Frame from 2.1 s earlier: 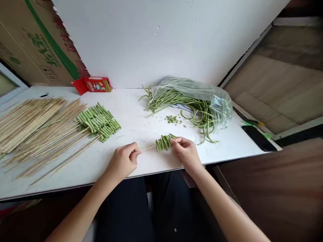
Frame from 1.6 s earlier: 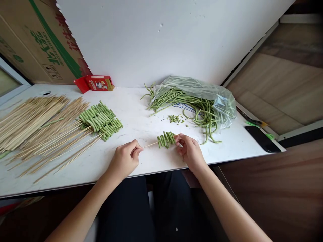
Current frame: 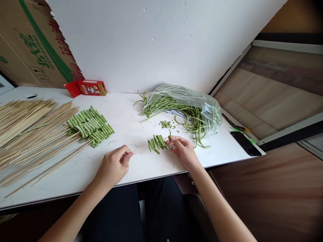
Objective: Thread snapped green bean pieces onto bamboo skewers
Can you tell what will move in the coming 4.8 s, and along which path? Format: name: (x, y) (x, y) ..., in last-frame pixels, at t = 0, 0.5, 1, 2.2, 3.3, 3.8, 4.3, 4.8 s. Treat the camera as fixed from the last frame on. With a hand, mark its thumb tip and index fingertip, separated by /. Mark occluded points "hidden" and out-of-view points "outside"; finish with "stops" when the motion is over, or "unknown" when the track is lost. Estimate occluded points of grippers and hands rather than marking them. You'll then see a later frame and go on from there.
green bean piece: (170, 136) (169, 137) (170, 137) (169, 140) (168, 141) (168, 142) (164, 142) (162, 138)
right hand: (172, 137)/(169, 141) (172, 138)/(168, 140) (172, 138)/(169, 141) (170, 139)/(169, 142) (168, 141)/(169, 147) (167, 141)/(168, 147) (166, 142)/(165, 146) (169, 144)/(167, 142)

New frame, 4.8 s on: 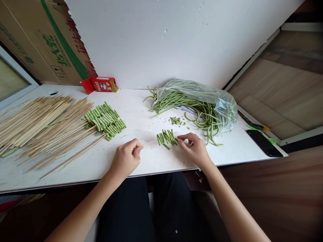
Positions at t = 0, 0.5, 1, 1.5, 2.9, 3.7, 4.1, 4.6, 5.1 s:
green bean piece: (176, 141) (174, 140) (181, 134) (180, 134) (179, 135) (179, 135) (179, 137) (174, 135) (171, 131)
green bean piece: (166, 146) (166, 146) (166, 146) (166, 146) (166, 146) (166, 146) (166, 146) (166, 146) (170, 154)
right hand: (180, 140)/(177, 139) (176, 144)/(176, 142) (183, 134)/(181, 135) (182, 135)/(180, 137) (179, 138)/(179, 137) (180, 136)/(178, 140) (178, 138)/(177, 141) (183, 133)/(178, 133) (172, 159)/(173, 155)

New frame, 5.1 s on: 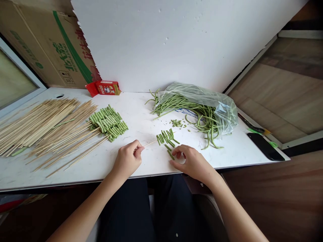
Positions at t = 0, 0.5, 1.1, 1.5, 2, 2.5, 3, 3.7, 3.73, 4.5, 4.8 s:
bamboo skewer with green bean pieces: (159, 139) (161, 141) stops
green bean piece: (171, 155) (178, 142) (174, 141) (174, 141) (172, 141) (171, 140) (170, 141) (171, 139) (171, 139) (173, 137) (174, 138)
right hand: (173, 160)/(173, 157) (180, 143)/(180, 143) (176, 144)/(174, 144) (178, 144)/(176, 144) (175, 146)/(171, 146) (174, 146)/(171, 145) (174, 145)/(169, 143) (175, 145)/(171, 141) (176, 145)/(172, 140) (181, 139)/(180, 139) (181, 137)/(178, 138)

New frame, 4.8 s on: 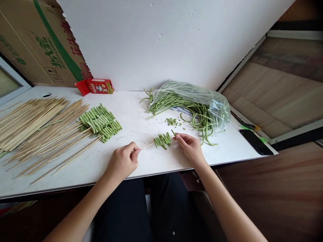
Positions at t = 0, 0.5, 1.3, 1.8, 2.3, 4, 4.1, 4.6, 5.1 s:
right hand: (177, 135)/(174, 137) (176, 135)/(173, 137) (176, 135)/(173, 138) (176, 135)/(173, 137) (175, 136)/(174, 137) (176, 138)/(173, 141) stops

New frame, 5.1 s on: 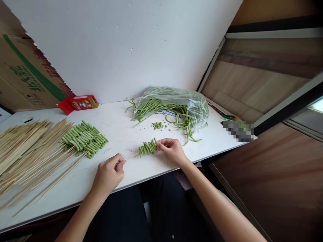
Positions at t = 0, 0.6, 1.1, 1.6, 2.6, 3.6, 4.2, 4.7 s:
bamboo skewer with green bean pieces: (142, 151) (143, 147) (121, 143) (87, 149) (88, 150) (87, 151) stops
green bean piece: (155, 142) (155, 139) (134, 132) hidden hidden (105, 152) stops
left hand: (120, 161)/(121, 167) (122, 159)/(122, 165) (95, 159)/(96, 165) (65, 166)/(66, 171) (67, 164)/(67, 167) (71, 166)/(67, 163) (68, 169)/(70, 169) (68, 169)/(71, 175)
right hand: (156, 143)/(156, 146) (159, 138)/(156, 140) (160, 137)/(158, 139) (158, 138)/(157, 140) (158, 139)/(157, 141) (157, 141)/(157, 142) (153, 144)/(155, 144) (112, 155)/(115, 153)

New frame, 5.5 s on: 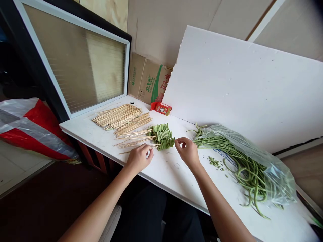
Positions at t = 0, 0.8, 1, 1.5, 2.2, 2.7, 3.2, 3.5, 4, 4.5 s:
green bean piece: (174, 140) (214, 156) (222, 162) (230, 169) hidden hidden hidden hidden hidden hidden
bare bamboo skewer: hidden hidden hidden hidden hidden hidden hidden hidden (150, 122) (199, 165)
green bean piece: (207, 179) (207, 179) (207, 179) (207, 179) (207, 179) (207, 179) (207, 179) (207, 179) (205, 177) (229, 178)
left hand: (152, 150)/(150, 155) (152, 150)/(149, 155) (152, 151)/(150, 154) (152, 151)/(149, 153) (153, 152)/(150, 153) (121, 121)/(117, 119) (121, 120)/(116, 122) (116, 118)/(114, 118) (142, 129)/(141, 127) (182, 167)/(183, 167)
right hand: (176, 140)/(176, 143) (216, 155)/(217, 158) (224, 161)/(226, 164) (235, 168)/(231, 173) (235, 173)/(232, 172) (225, 184)/(222, 184) (215, 188)/(213, 187) (217, 185)/(212, 184) (206, 183)/(205, 185) (236, 181)/(228, 178)

